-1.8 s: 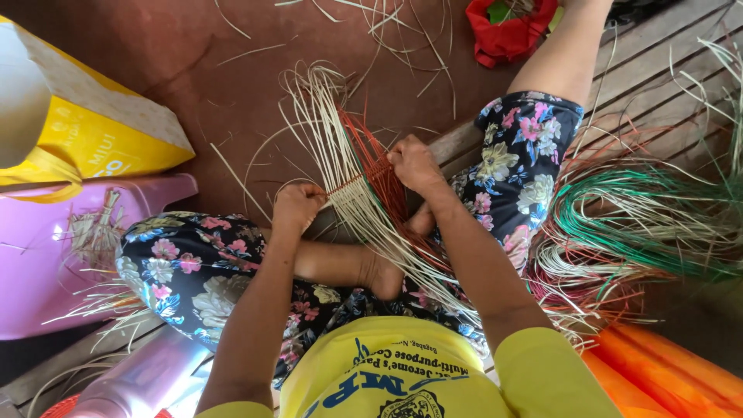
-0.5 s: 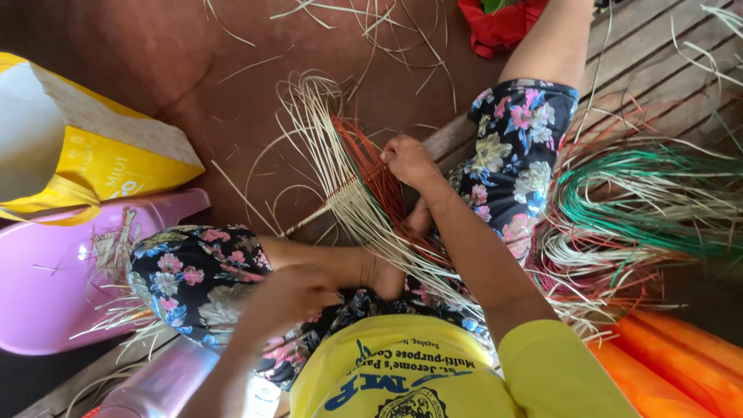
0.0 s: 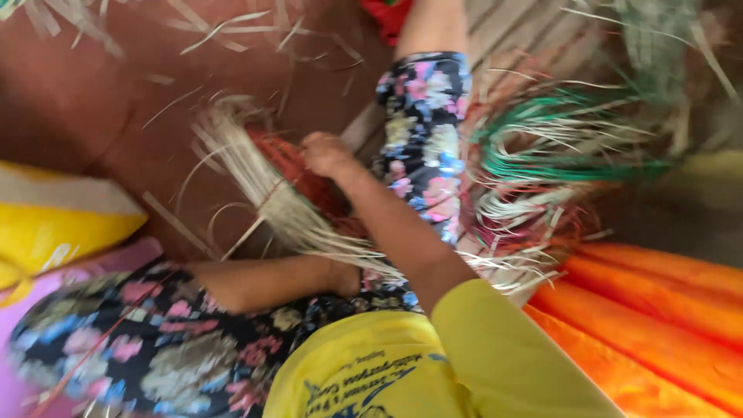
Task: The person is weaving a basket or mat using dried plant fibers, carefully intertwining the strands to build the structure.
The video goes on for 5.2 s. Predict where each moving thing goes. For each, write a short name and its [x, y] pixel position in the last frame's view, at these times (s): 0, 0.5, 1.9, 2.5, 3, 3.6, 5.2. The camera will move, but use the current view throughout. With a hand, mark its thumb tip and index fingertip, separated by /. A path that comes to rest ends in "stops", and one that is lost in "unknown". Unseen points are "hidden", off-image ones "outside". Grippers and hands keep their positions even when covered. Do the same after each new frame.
cream and red fiber weaving piece: [288, 192] [301, 171] [325, 133] [328, 120] [308, 130] [303, 132] [304, 159]
left hand: [309, 266]/[323, 246] [231, 375]/[233, 374] outside outside outside outside [249, 370]/[239, 362]
right hand: [307, 156]/[307, 156] [312, 138]/[314, 136] [324, 102]/[333, 90] [328, 91]/[340, 83] [313, 105]/[320, 100] [317, 109]/[314, 109] [306, 121]/[310, 126]

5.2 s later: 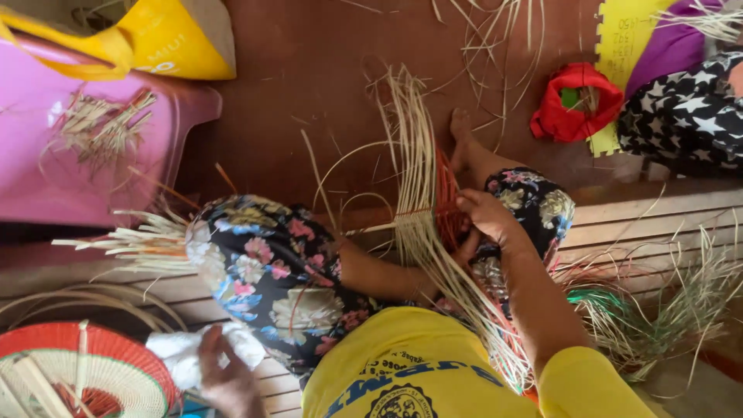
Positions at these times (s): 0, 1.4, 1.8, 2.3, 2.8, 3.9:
cream and red fiber weaving piece: [424, 217] [405, 207] stops
left hand: [221, 344]/[218, 329] [363, 208]/[348, 206] [353, 206]/[357, 208] [214, 215]/[226, 203] [185, 302]/[172, 298] [364, 205]/[356, 194]
right hand: [460, 204]/[453, 204] [438, 185]/[432, 179] [438, 188]/[434, 181] [442, 184]/[441, 185] [438, 184]/[438, 185] outside

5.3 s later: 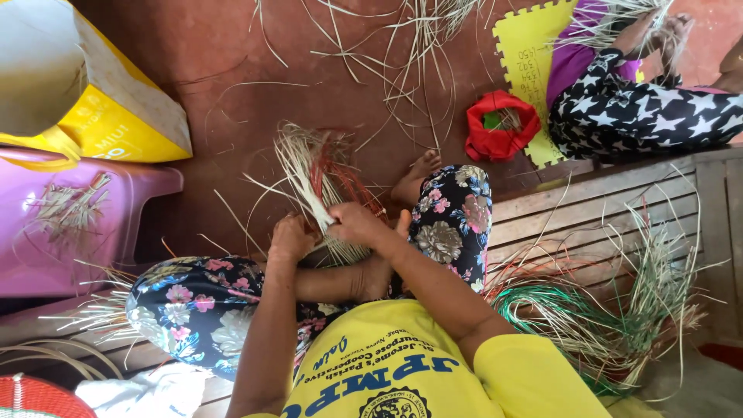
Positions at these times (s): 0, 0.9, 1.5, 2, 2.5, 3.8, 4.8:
left hand: [313, 234]/[306, 232] [314, 232]/[306, 230] [314, 233]/[311, 229] [314, 240]/[314, 224] [314, 230]/[313, 218] [305, 235]/[304, 225] [312, 237]/[308, 222]
right hand: [335, 233]/[340, 229] [329, 233]/[338, 227] [321, 234]/[336, 227] [320, 228]/[336, 224] [324, 232]/[334, 221] [321, 228]/[340, 222] [314, 217]/[336, 218]

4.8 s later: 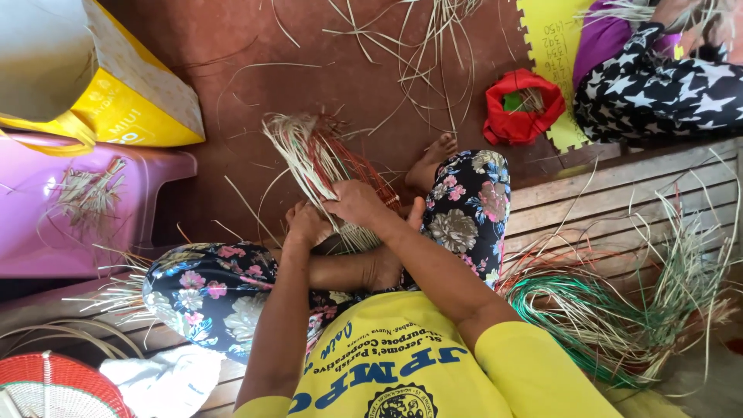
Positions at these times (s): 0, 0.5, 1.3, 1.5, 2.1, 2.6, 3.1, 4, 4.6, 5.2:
right hand: [324, 208]/[346, 208] [343, 232]/[350, 221] [343, 223]/[351, 216] [340, 219]/[350, 211] [330, 207]/[345, 205] [348, 229]/[358, 220] [339, 210]/[355, 206] [346, 211]/[360, 207] [353, 212]/[365, 207] [356, 217]/[365, 211]

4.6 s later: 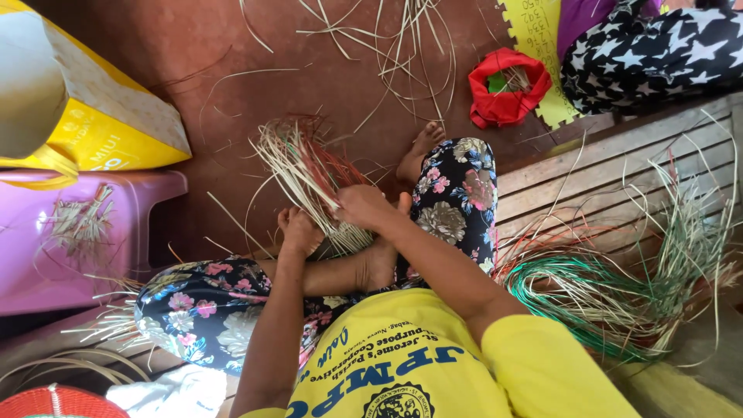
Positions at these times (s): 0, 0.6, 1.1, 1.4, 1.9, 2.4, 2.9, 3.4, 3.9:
left hand: [320, 228]/[317, 218] [314, 217]/[312, 216] [328, 220]/[316, 220] [319, 216]/[308, 217] [310, 211]/[310, 219] [329, 217]/[320, 218] [318, 214]/[314, 200] [327, 216]/[320, 222] [321, 213]/[315, 217]
right hand: [335, 217]/[348, 209] [339, 220]/[347, 214] [328, 206]/[343, 203] [333, 210]/[346, 203] [339, 217]/[348, 207] [336, 208]/[348, 206] [337, 215]/[349, 206] [329, 193]/[346, 193] [340, 216]/[351, 204]

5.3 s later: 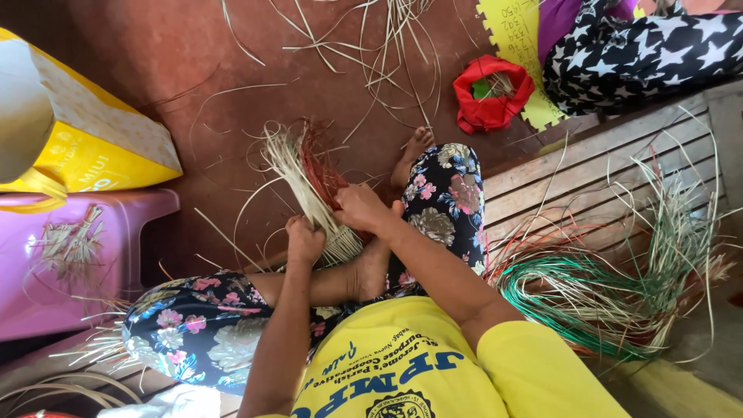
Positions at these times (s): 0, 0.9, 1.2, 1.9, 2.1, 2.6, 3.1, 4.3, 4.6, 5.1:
right hand: [337, 214]/[347, 214] [338, 232]/[345, 218] [347, 220]/[342, 211] [332, 205]/[345, 204] [324, 203]/[337, 202] [328, 211]/[348, 209] [329, 218]/[344, 209] [342, 218]/[349, 210] [338, 210]/[345, 205] [339, 226]/[345, 214]

